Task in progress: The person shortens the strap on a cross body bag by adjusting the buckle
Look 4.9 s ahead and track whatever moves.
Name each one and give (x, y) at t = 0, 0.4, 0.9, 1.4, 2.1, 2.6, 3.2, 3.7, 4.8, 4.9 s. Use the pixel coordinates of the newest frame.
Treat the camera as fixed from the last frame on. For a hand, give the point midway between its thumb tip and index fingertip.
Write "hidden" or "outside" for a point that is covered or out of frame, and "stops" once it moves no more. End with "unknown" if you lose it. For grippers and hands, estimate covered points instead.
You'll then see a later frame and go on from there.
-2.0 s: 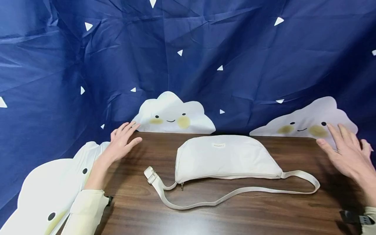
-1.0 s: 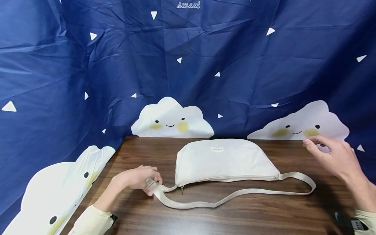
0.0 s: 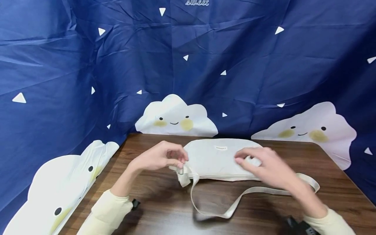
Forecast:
left hand: (189, 164) (219, 151) (227, 152) (229, 156) (231, 157) (231, 154) (231, 155) (229, 153) (233, 158) (232, 157)
right hand: (240, 159) (218, 163) (231, 152) (231, 157) (234, 157) (235, 153) (238, 156) (235, 157) (241, 160) (240, 160)

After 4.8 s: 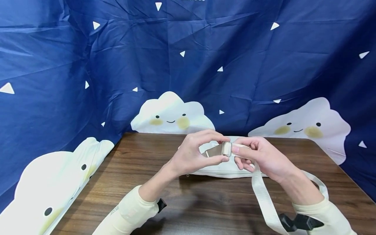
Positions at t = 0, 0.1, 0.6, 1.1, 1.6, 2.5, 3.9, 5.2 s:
white crossbody bag with strap: (227, 163) (227, 163) (226, 163) (224, 162) (229, 161) (229, 164) (232, 164) (235, 160)
left hand: (232, 150) (231, 149) (230, 148) (226, 143) (224, 143) (230, 146) (232, 145) (220, 135)
right hand: (239, 153) (239, 153) (240, 154) (237, 151) (244, 155) (236, 152) (245, 145) (262, 136)

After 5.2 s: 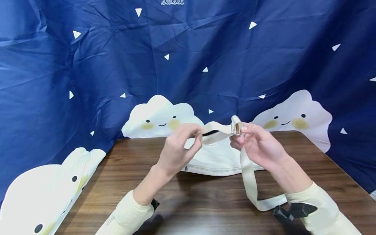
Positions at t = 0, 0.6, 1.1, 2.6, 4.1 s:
left hand: (204, 133) (194, 136) (223, 142) (219, 148) (218, 146)
right hand: (244, 132) (250, 130) (230, 144) (230, 150) (227, 149)

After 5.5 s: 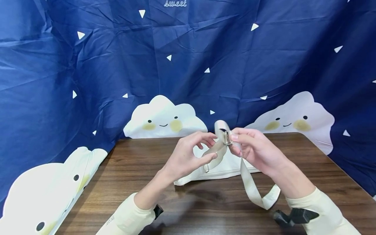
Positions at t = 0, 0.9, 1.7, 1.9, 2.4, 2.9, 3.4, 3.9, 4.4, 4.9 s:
right hand: (238, 142) (270, 126) (236, 147) (229, 152) (232, 152) (230, 148) (228, 150) stops

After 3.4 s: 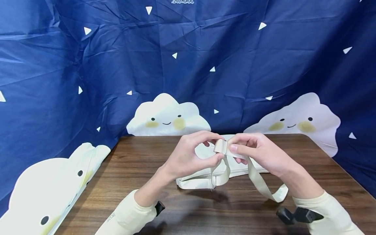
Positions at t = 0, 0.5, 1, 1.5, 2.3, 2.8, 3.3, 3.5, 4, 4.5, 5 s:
white crossbody bag with strap: (226, 163) (227, 163) (227, 162) (228, 163) (230, 164) (232, 161) (236, 159) (234, 159) (231, 165) stops
left hand: (227, 148) (226, 149) (222, 144) (224, 146) (229, 155) (229, 152) (227, 153) (224, 154) (234, 149) (230, 149) (232, 152)
right hand: (235, 150) (236, 152) (239, 152) (236, 152) (233, 153) (247, 142) (278, 129) (273, 131) (238, 151) (242, 154) (236, 156)

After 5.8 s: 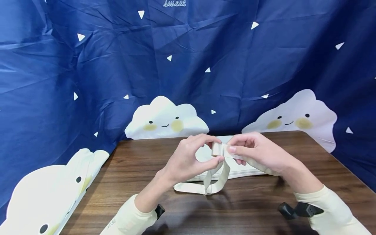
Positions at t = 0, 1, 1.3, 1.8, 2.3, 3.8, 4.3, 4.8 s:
right hand: (233, 153) (239, 154) (238, 156) (232, 157) (240, 154) (239, 149) (260, 133) (271, 127)

